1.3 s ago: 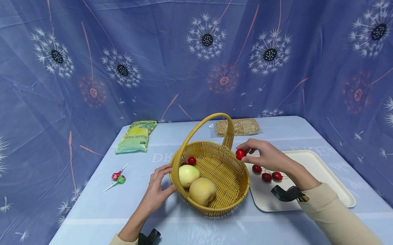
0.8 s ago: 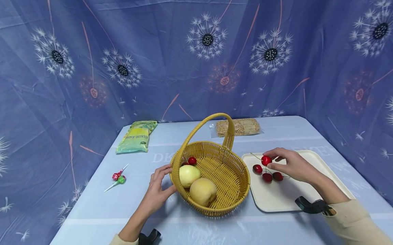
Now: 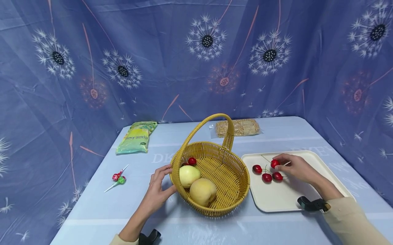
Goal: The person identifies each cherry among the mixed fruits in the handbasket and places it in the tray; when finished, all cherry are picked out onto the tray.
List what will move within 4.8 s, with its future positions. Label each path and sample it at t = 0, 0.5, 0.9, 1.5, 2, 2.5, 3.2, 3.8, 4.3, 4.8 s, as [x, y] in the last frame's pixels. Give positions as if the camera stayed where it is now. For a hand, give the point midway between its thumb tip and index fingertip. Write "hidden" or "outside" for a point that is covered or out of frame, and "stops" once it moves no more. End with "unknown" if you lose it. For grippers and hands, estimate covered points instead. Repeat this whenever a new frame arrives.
right hand: [276, 166] [274, 169] [273, 170] [269, 162] [252, 159] [230, 157] [205, 154] [196, 157] [193, 161] [192, 165]

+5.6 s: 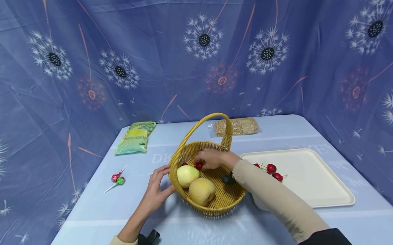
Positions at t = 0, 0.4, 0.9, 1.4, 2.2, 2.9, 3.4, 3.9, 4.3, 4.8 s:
red cherry: [198, 165] [202, 161] [210, 156] [232, 154] [266, 164] [272, 170] stops
right hand: [198, 168] [201, 164] [209, 159] [232, 156] [267, 167] [272, 172] [273, 168] [255, 160] [236, 157] [214, 156]

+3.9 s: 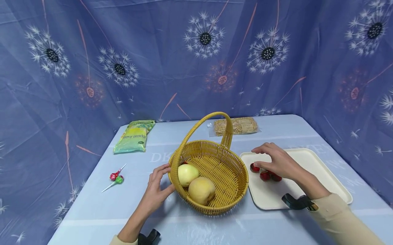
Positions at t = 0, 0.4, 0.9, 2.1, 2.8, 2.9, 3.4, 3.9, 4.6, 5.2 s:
red cherry: [184, 163] [184, 163] [184, 163] [184, 163] [189, 163] [190, 163] [193, 163] [195, 155] [212, 148] [242, 153]
right hand: [255, 159] [237, 156] [215, 155] [187, 159] [185, 167] [185, 168] [190, 167] [193, 158] [211, 151] [242, 155]

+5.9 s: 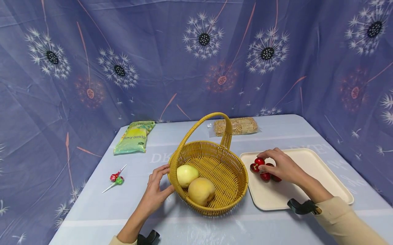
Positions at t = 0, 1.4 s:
red cherry: [259, 162] [282, 168]
right hand: [260, 164] [284, 171]

